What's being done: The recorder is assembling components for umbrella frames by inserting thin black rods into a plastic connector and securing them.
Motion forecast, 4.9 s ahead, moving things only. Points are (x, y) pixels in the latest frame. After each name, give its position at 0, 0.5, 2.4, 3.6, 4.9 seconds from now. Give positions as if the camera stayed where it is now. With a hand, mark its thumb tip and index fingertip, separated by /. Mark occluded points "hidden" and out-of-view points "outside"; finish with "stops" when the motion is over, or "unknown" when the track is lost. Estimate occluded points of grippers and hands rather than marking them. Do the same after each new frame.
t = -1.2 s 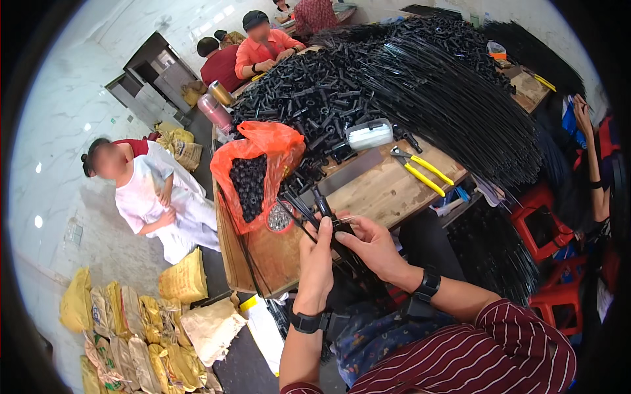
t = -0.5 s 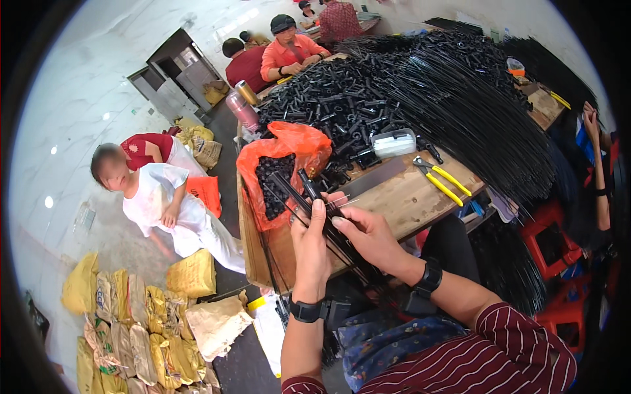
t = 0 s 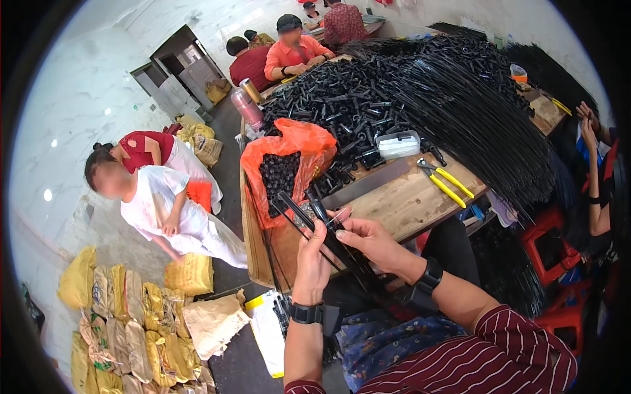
bundle of black umbrella ribs with plastic connector: (333, 241) (346, 237) (339, 249) stops
left hand: (316, 220)/(330, 212) (338, 222)/(341, 216) (328, 227)/(339, 224) (328, 227)/(337, 225) (329, 223)/(333, 220)
right hand: (339, 234)/(335, 239) (351, 237)/(349, 234) (345, 245)/(340, 244) (349, 240)/(352, 242) (346, 243)/(348, 244)

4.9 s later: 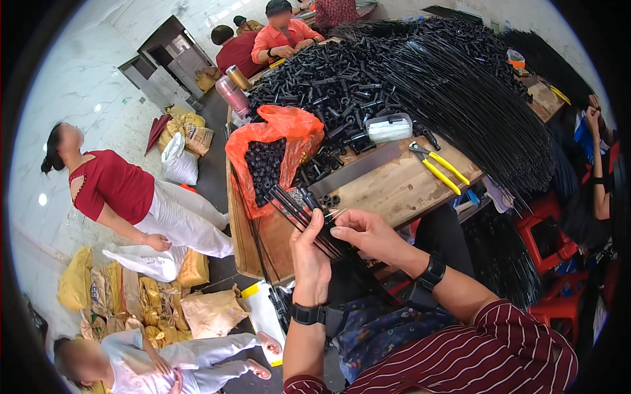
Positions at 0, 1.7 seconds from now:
left hand: (316, 211)/(320, 209) (325, 215)/(336, 208)

